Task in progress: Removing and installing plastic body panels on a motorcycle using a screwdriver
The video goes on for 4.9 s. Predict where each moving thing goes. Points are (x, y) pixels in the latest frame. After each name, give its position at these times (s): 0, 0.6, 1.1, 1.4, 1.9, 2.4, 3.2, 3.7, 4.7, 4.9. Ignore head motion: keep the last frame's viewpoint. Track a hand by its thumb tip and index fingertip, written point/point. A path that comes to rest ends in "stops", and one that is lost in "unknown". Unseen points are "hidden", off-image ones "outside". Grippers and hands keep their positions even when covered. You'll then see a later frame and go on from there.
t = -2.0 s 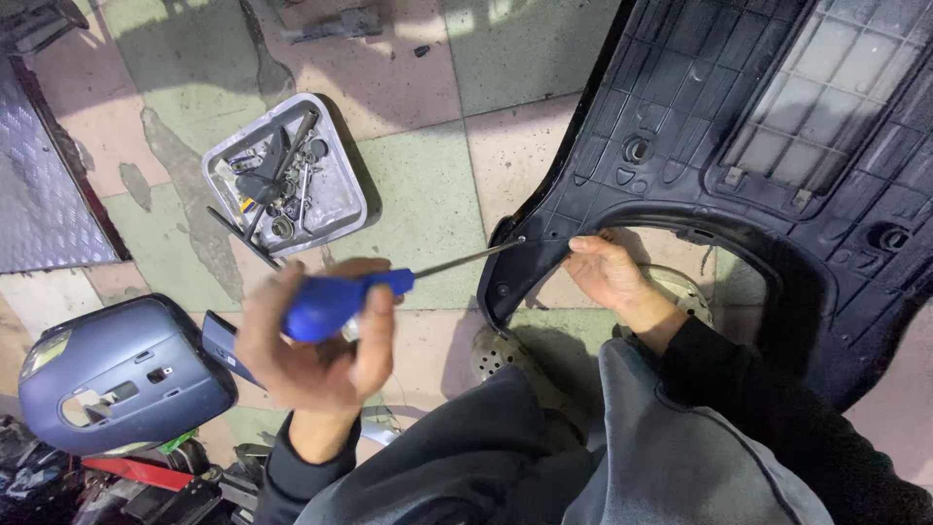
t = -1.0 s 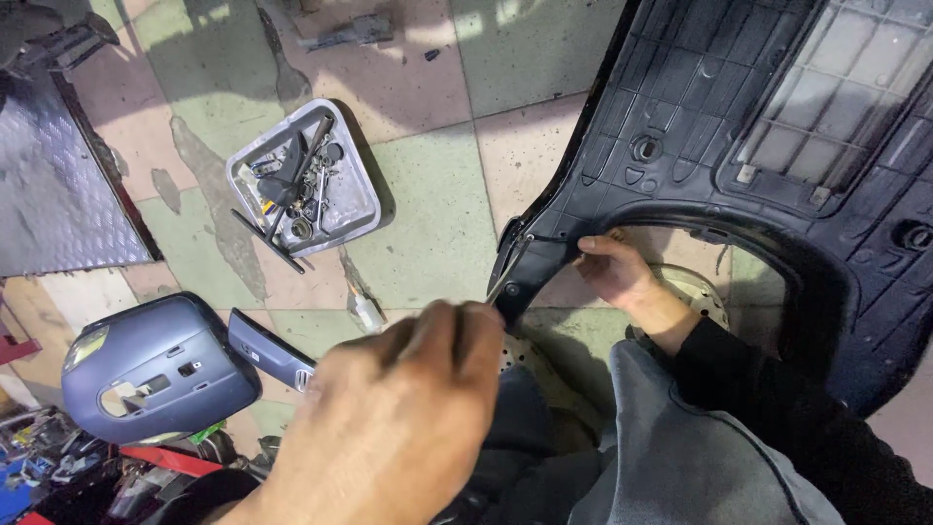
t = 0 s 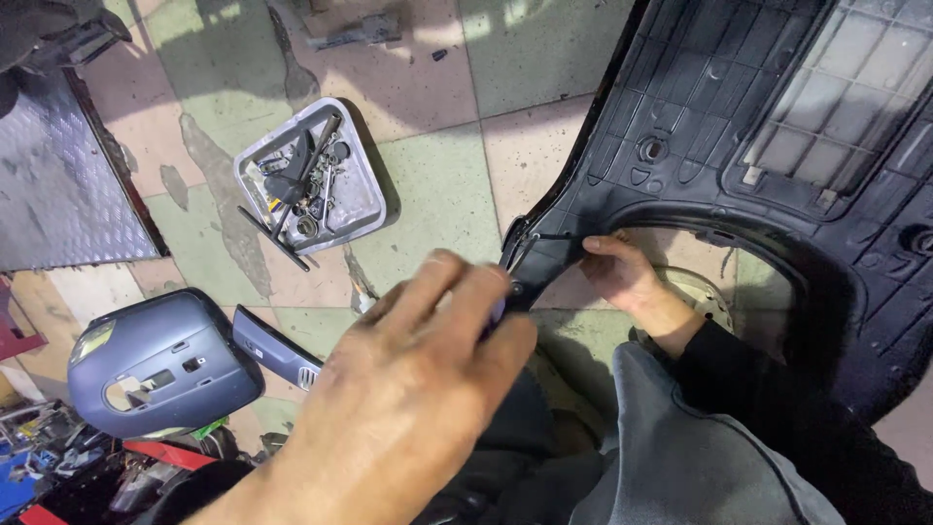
blue-handled screwdriver: (500, 296) (506, 278) (506, 285) (481, 283) (504, 286) (500, 271) (454, 256) (440, 251) stops
large black floorboard panel: (770, 153) (769, 153) (764, 155) (740, 152) (748, 142) (761, 130) (731, 160) (744, 144) (667, 156) (661, 161)
small dark plastic corner cover: (290, 172) (290, 172) (290, 172) (290, 172) (290, 172) (290, 172) (290, 172) (290, 172) (273, 166) (255, 172)
left hand: (493, 348)/(501, 343) (503, 360)/(496, 365) (455, 355)/(478, 346) (438, 337)/(445, 334) (471, 337)/(464, 346) (440, 326)/(438, 322) (380, 300)/(379, 325) (422, 292)/(417, 280) (266, 178)/(254, 153) (243, 183)/(241, 171)
right hand: (585, 246)/(597, 249) (583, 245)/(601, 251) (582, 242)/(583, 241) (581, 244)/(590, 242) (586, 238)/(608, 235) (576, 235)/(587, 243) (599, 237)/(580, 199) (651, 208)/(649, 223) (619, 226)/(596, 199) (618, 225)/(592, 203)

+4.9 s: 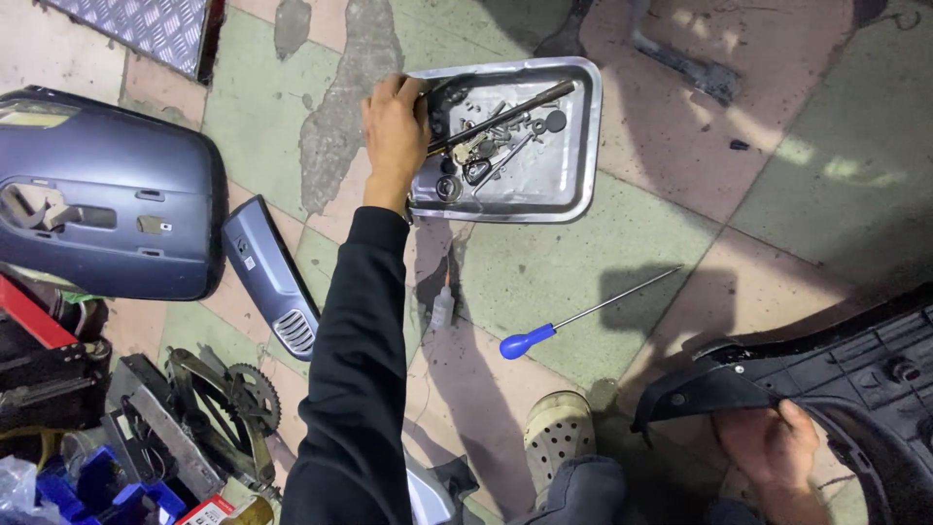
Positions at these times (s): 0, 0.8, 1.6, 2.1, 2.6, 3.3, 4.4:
large black floorboard panel: (875, 382) (861, 386) (863, 384) (862, 382) (874, 381) outside outside
small dark plastic corner cover: (442, 102) (430, 122) stops
left hand: (419, 102)/(427, 89) (449, 187)/(453, 174) (448, 156)/(451, 146) (444, 165)/(447, 160) (436, 164)/(438, 157) (738, 376)/(759, 367) (788, 397)/(782, 400)
right hand: (787, 404)/(749, 360) (788, 404)/(742, 353) (787, 405)/(740, 358) (786, 406)/(743, 366) (777, 398)/(729, 357) (786, 391)/(798, 418) (701, 377)/(700, 354)

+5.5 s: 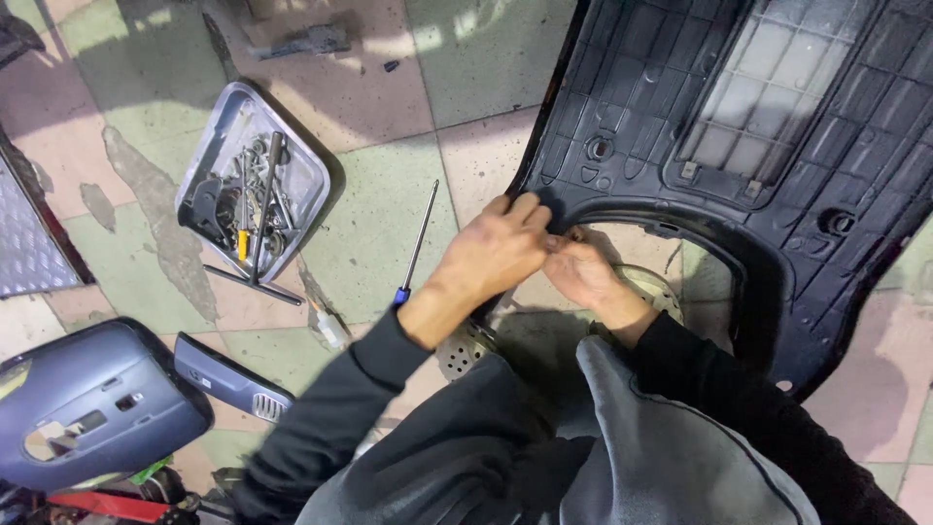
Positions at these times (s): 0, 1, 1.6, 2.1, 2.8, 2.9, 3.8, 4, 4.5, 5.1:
large black floorboard panel: (732, 143) (730, 147) (738, 136) (739, 135) (767, 125) (769, 117) (685, 54) (612, 75) (606, 96) (592, 155)
small dark plastic corner cover: (208, 210) (208, 210) (208, 210) (208, 210) (208, 210) (208, 210) (208, 210) (221, 197) (181, 217) (640, 319)
left hand: (537, 238)/(533, 245) (387, 187)/(374, 176) (502, 250)/(496, 211) (481, 213)/(491, 203) (519, 226)/(511, 209) (519, 220)/(518, 213) (248, 230)/(230, 231) (249, 228)/(223, 237) (211, 241)/(178, 247) (527, 346)/(513, 316)
right hand: (554, 240)/(550, 232) (548, 239)/(542, 218) (552, 234)/(542, 213) (552, 234)/(540, 210) (656, 287)/(675, 255) (867, 279)/outside (755, 213)/(745, 238) (626, 249)/(659, 311) (582, 278)/(572, 256) (617, 341)/(637, 373)

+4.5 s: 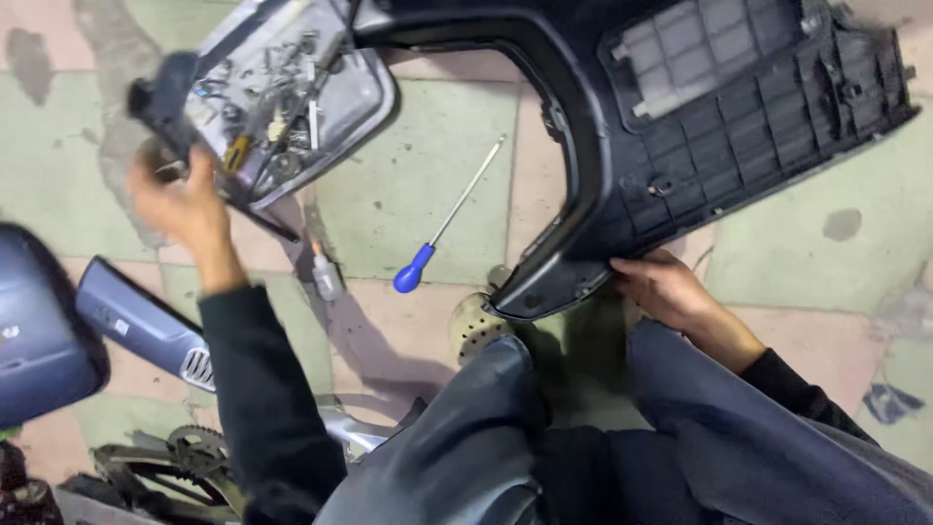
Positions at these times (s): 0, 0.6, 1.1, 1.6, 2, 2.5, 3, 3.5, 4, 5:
large black floorboard panel: (678, 95) (691, 133) (688, 132) (680, 136) (683, 134) (689, 139) stops
small dark plastic corner cover: (169, 102) (678, 303) (596, 299) (588, 300) (599, 294) (613, 286) (627, 279) (592, 306) (589, 307) hidden
left hand: (198, 143)/(154, 139) (574, 314)/(565, 282) (546, 320)/(525, 273) (536, 326)/(516, 274) (535, 325)/(516, 273) (538, 326)/(519, 274) (535, 327)/(517, 276) (544, 327)/(526, 278) (542, 333)/(533, 271) (538, 326)/(536, 278)
right hand: (613, 263)/(599, 244) (642, 325)/(651, 360) (573, 307)/(586, 320) (572, 310)/(565, 271) (579, 300)/(576, 251) (603, 287)/(581, 255) (625, 274)/(639, 280) (599, 268)/(584, 278) (634, 252)/(609, 267) (599, 296)/(588, 273)

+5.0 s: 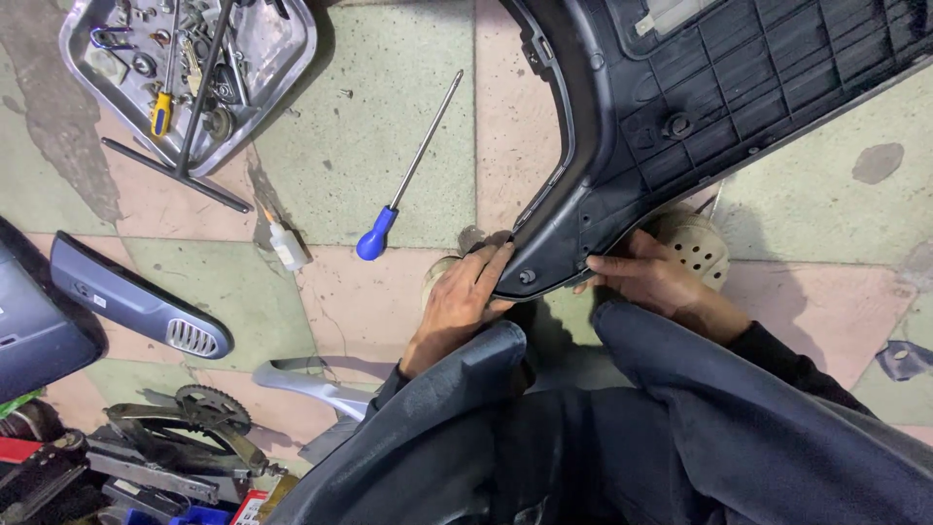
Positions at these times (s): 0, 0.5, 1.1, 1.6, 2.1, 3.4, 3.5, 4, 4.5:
left hand: (518, 297)/(512, 246) (518, 302)/(514, 246) (506, 296)/(510, 247) (508, 282)/(514, 240) (500, 276)/(517, 236) (517, 286)/(519, 238) stops
right hand: (587, 262)/(577, 233) (609, 248)/(573, 232) (598, 248)/(579, 241) (609, 245)/(587, 240) (614, 251)/(589, 234) (570, 270)/(570, 233) (573, 267)/(573, 223) (578, 262)/(576, 210) (583, 267)/(575, 229)

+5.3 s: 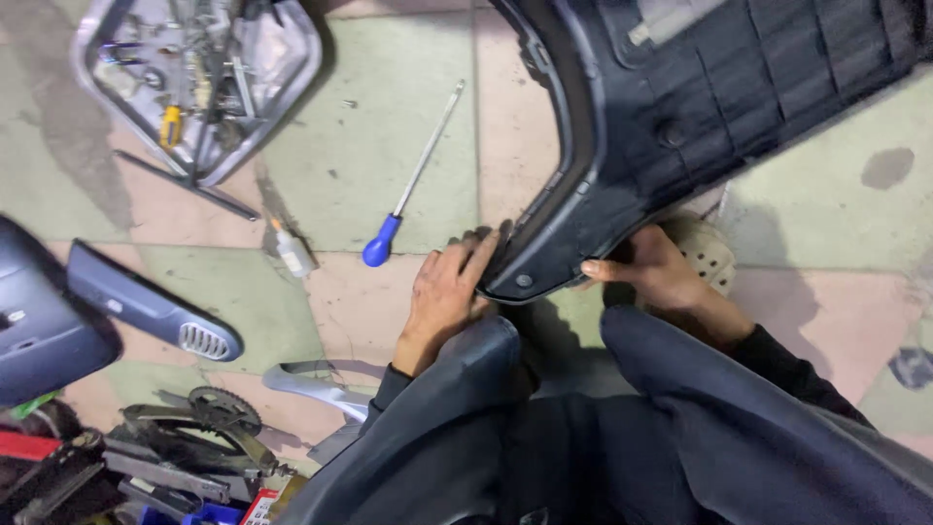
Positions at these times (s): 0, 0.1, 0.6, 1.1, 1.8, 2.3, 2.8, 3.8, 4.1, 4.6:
large black floorboard panel: (700, 70) (696, 55) (675, 48) (665, 25) (682, 43) (686, 59) (686, 55) (685, 53) (663, 42) (659, 11)
left hand: (481, 285)/(494, 235) (453, 278)/(454, 216) (367, 114)/(360, 109) (253, 85)/(236, 74) (289, 100)/(279, 111) (575, 230)/(583, 217) (583, 233)/(587, 221) (586, 231)/(579, 225) (580, 230)/(577, 223) (580, 224)/(585, 223)
right hand: (573, 276)/(567, 230) (586, 265)/(582, 228) (584, 260)/(584, 253) (595, 264)/(594, 230) (584, 261)/(598, 269) (580, 266)/(579, 248) (576, 263)/(572, 241) (573, 267)/(572, 247) (587, 262)/(585, 249) (582, 259)/(583, 235)

